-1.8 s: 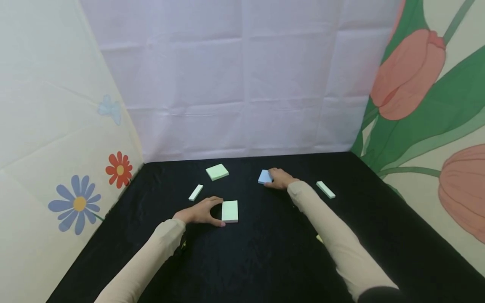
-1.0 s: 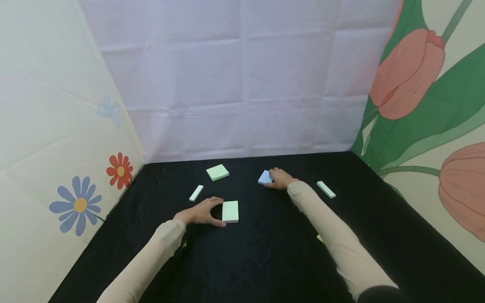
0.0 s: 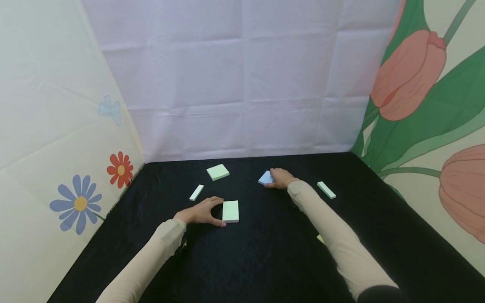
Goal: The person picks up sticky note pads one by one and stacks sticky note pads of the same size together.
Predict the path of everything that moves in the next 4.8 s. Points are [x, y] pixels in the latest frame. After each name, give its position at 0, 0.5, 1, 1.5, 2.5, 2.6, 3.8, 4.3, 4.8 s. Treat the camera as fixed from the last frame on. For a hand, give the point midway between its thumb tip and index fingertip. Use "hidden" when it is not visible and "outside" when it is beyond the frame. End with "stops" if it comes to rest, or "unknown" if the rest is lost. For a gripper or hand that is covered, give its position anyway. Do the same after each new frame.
blue sticky note pad: [267, 178] [267, 179] [267, 179] [267, 179] [264, 180] [262, 181] [255, 186] [252, 188] [248, 189]
right hand: [279, 181] [279, 179] [280, 181] [279, 182] [275, 183] [274, 184] [267, 189] [263, 190] [259, 191]

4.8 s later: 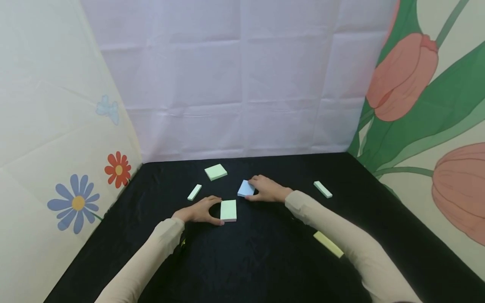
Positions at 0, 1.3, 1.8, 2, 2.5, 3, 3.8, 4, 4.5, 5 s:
blue sticky note pad: [246, 189] [236, 198] [234, 201] [232, 203] [230, 206] stops
right hand: [257, 191] [246, 200] [243, 204] [242, 205] [239, 208] stops

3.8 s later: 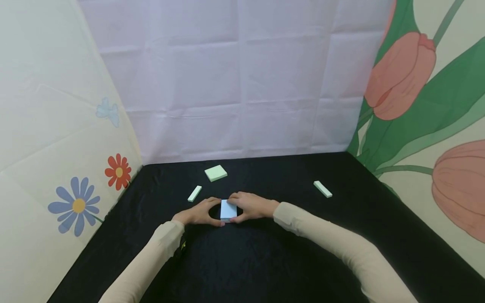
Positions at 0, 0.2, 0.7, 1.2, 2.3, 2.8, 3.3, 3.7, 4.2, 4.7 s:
right hand: [238, 212] [238, 212] [238, 212] [237, 212] [239, 210] [241, 205] [247, 202] [253, 204] [263, 208] [272, 214]

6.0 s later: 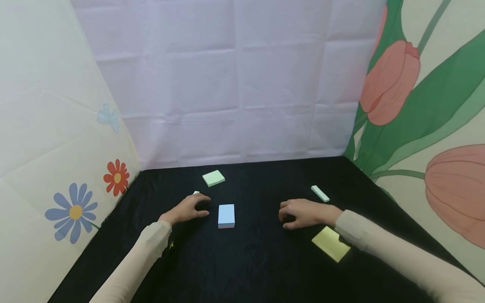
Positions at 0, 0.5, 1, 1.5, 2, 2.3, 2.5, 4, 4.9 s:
left hand: [219, 207] [219, 205] [221, 201] [221, 200] [220, 195] [219, 191] [218, 188] [215, 181] [217, 179]
right hand: [293, 226] [299, 227] [307, 232] [316, 238] [323, 244] [329, 248] [333, 250] [338, 252] [338, 252]

